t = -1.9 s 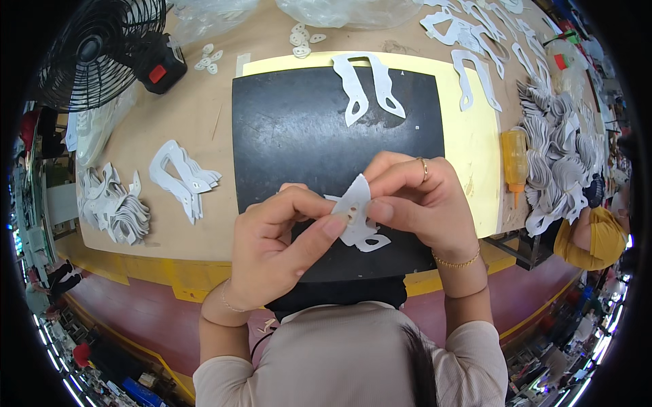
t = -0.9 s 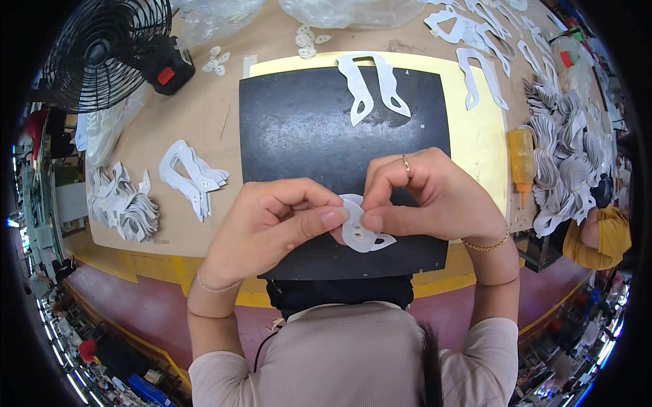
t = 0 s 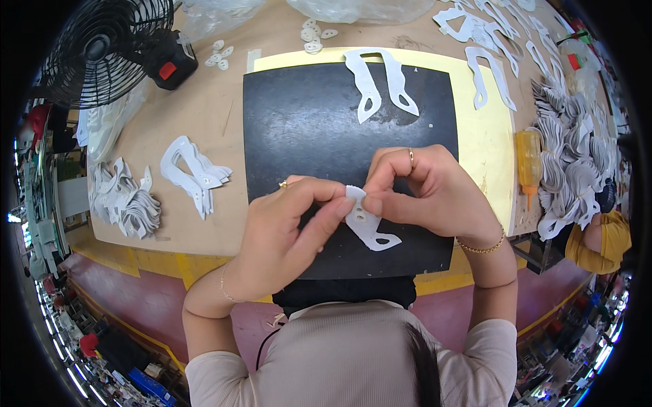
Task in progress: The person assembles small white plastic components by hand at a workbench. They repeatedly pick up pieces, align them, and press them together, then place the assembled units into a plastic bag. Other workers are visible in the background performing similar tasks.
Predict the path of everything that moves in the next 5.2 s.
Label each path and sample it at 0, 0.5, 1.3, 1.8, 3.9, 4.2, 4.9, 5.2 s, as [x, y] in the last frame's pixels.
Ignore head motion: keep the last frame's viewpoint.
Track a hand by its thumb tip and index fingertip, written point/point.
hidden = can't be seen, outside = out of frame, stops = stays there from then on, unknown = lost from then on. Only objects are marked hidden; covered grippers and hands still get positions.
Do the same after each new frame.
white U-shaped cutout piece: [365, 221] [362, 221] [357, 211] [354, 206] [363, 211] [360, 204] [361, 208] [360, 210]
left hand: [343, 206]/[340, 196] [336, 216]/[343, 217] [329, 206]/[338, 198] [330, 212]/[334, 206] [343, 226]/[338, 213] [346, 216]/[344, 203] [351, 223]/[350, 213] [356, 228]/[354, 222]
right hand: [366, 210]/[373, 209] [364, 212]/[373, 211] [356, 204]/[360, 199] [351, 224]/[355, 203] [358, 222]/[357, 204] [362, 213]/[360, 198] [366, 213]/[369, 205] [368, 206]/[363, 199]

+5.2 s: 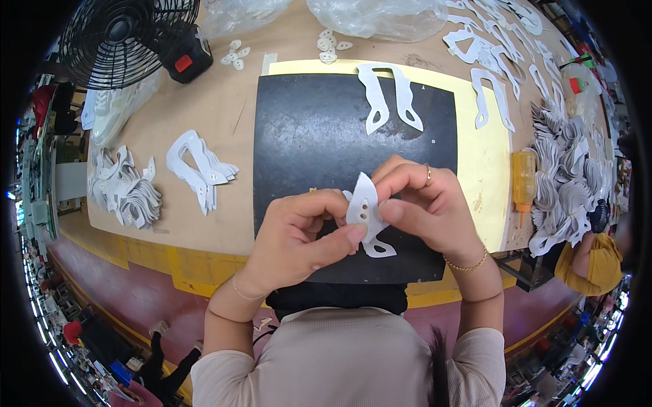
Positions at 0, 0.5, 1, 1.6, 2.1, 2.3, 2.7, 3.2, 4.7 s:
white U-shaped cutout piece: [366, 215] [378, 220] [377, 227] [376, 227] [375, 230] [375, 232] [376, 228] [376, 228] [382, 205]
left hand: [361, 231]/[359, 226] [361, 230]/[363, 219] [361, 229]/[360, 222] [365, 225]/[365, 217] [369, 215]/[373, 216] [366, 222]/[370, 219] [366, 220]/[372, 214] [362, 229]/[368, 219] [353, 209]/[369, 201]
right hand: [374, 212]/[369, 205] [393, 205]/[387, 206] [406, 225]/[399, 217] [400, 222]/[400, 218] [397, 229]/[406, 224] [395, 227]/[403, 225] [397, 226]/[405, 221] [395, 230]/[405, 224] [380, 224]/[388, 212]

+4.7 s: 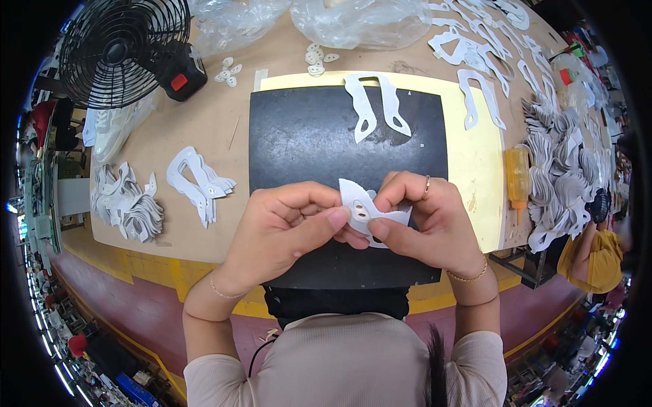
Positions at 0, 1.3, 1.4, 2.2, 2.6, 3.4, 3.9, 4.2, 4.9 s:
white U-shaped cutout piece: [369, 211] [369, 213] [369, 214] [369, 204] [369, 209] [359, 201] [360, 204] stops
left hand: [340, 216]/[356, 208] [345, 227]/[354, 221] [345, 227]/[355, 220] [346, 220]/[340, 208] [346, 225]/[344, 207] [343, 221]/[349, 188] [346, 223]/[355, 192] [348, 226]/[357, 192] [342, 223]/[352, 199]
right hand: [368, 230]/[376, 217] [369, 235]/[378, 219] [369, 236]/[377, 217] [355, 219]/[361, 202] [359, 225]/[361, 210] [353, 219]/[355, 202] stops

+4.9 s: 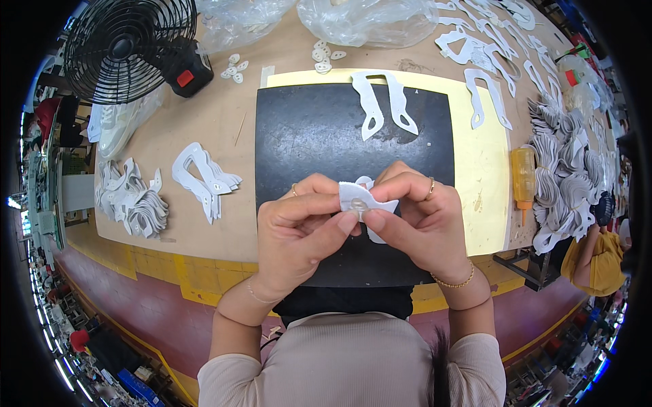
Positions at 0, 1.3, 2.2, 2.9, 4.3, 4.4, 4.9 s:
white U-shaped cutout piece: [366, 202] [369, 198] [372, 196] [347, 201] [342, 196] [344, 199] [347, 199]
left hand: [349, 219]/[359, 195] [347, 212]/[360, 191] [351, 212]/[360, 192] [312, 190]/[321, 185] [354, 219]/[355, 170] [349, 215]/[353, 165] [320, 183]/[333, 166]
right hand: [361, 217]/[363, 202] [363, 215]/[366, 201] [361, 211]/[362, 197] [346, 222]/[353, 190] [359, 244]/[343, 220] [361, 250]/[336, 223] [362, 245]/[359, 233]

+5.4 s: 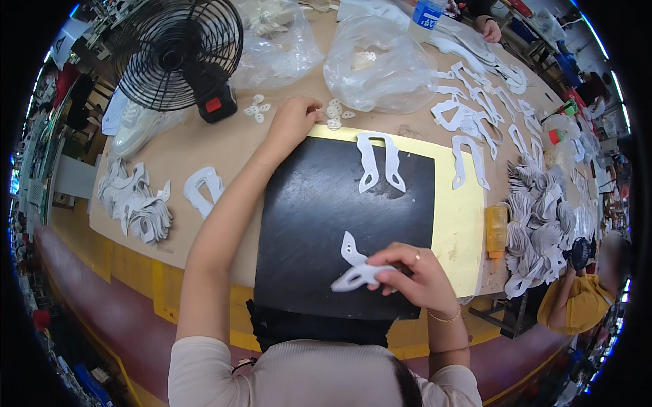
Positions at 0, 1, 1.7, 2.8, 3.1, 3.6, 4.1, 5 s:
white U-shaped cutout piece: [365, 269] [366, 253] [363, 255] [355, 275] [355, 272] [351, 280] [355, 267] [351, 268]
small white two-hole insert: hidden [317, 110] [308, 140] [341, 235] stops
small white two-hole insert: hidden [318, 111] [306, 160] stops
left hand: [319, 115]/[316, 106] [317, 113]/[318, 105] [305, 141]/[304, 140] [328, 248]/[334, 233] [329, 249]/[336, 232] [325, 249]/[328, 238] [323, 246]/[321, 239] [324, 244]/[324, 237]
right hand: [375, 274]/[369, 265] [367, 237]/[367, 236] [366, 241]/[366, 238] [355, 286]/[358, 282] [358, 283]/[364, 276] [354, 273]/[358, 269] [354, 251]/[359, 250] [349, 253]/[360, 257]

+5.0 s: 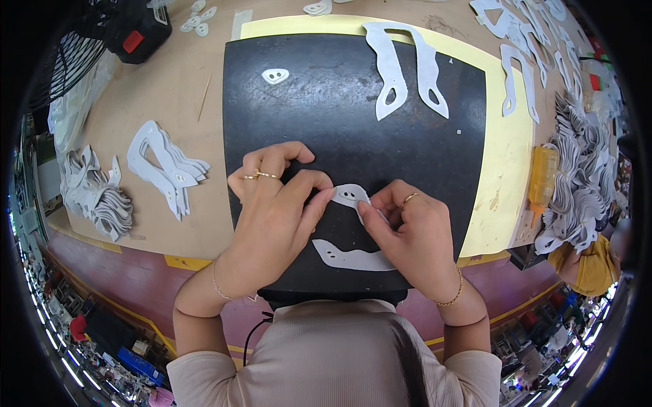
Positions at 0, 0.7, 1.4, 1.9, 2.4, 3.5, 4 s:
left hand: [324, 195]/[323, 186] [325, 192]/[321, 181] [324, 192]/[323, 182] [328, 188]/[329, 182] [335, 203]/[330, 183] [343, 196]/[337, 180] [344, 194]/[337, 180]
right hand: [363, 205]/[378, 209] [363, 202]/[374, 199] [364, 202]/[372, 194] [364, 201]/[371, 196] [364, 201]/[372, 196] [377, 201]/[383, 192] [377, 198]/[385, 192]

